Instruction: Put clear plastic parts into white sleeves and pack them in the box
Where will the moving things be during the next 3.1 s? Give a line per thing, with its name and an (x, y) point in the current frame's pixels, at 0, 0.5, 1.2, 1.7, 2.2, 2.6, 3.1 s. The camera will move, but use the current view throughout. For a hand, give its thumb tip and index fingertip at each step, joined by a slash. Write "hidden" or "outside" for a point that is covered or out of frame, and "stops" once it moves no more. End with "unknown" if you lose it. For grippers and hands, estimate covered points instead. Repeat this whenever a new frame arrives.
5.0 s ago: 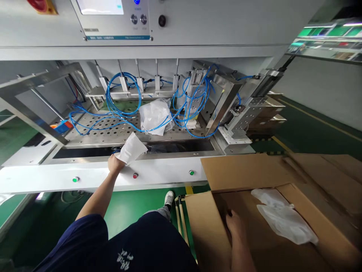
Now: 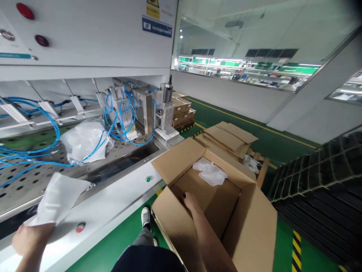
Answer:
left hand: (52, 221)/(34, 224) (52, 222)/(32, 225) (50, 221)/(42, 221) stops

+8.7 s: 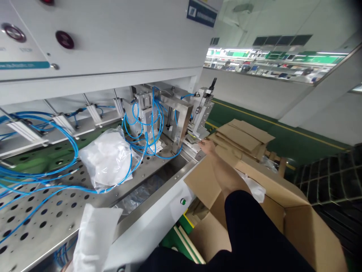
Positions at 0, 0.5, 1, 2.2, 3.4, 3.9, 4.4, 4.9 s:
white sleeve: hidden hidden (110, 264) (105, 256) (97, 250) (108, 256) (129, 265) outside
clear plastic part: (193, 141) (201, 154) (216, 193) outside (128, 241) hidden hidden hidden

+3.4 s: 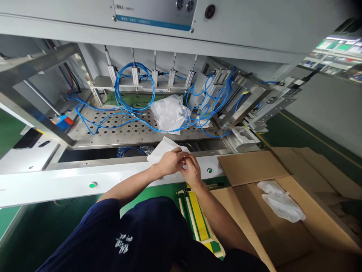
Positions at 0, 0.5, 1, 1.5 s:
white sleeve: (164, 150) (166, 158) (179, 166) (191, 179)
left hand: (179, 160)/(188, 155) (191, 171)/(201, 168) (173, 147)/(170, 143) (188, 171)/(187, 168)

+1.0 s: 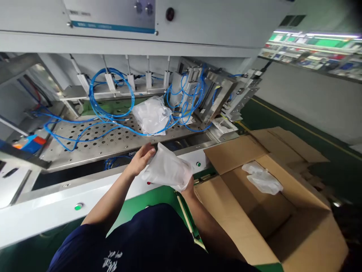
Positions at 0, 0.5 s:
white sleeve: (167, 168) (180, 178)
left hand: (157, 151)/(155, 146) (176, 171)/(176, 168)
right hand: (172, 172)/(175, 165) (184, 185)/(186, 175)

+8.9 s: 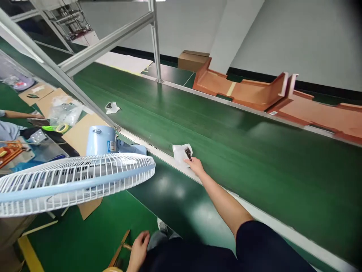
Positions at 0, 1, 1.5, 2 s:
white sleeve: (182, 155) outside hidden hidden
clear plastic part with black panel: (188, 154) outside hidden hidden
left hand: (156, 225)/(154, 228) outside unknown
right hand: (185, 159)/(187, 162) outside unknown

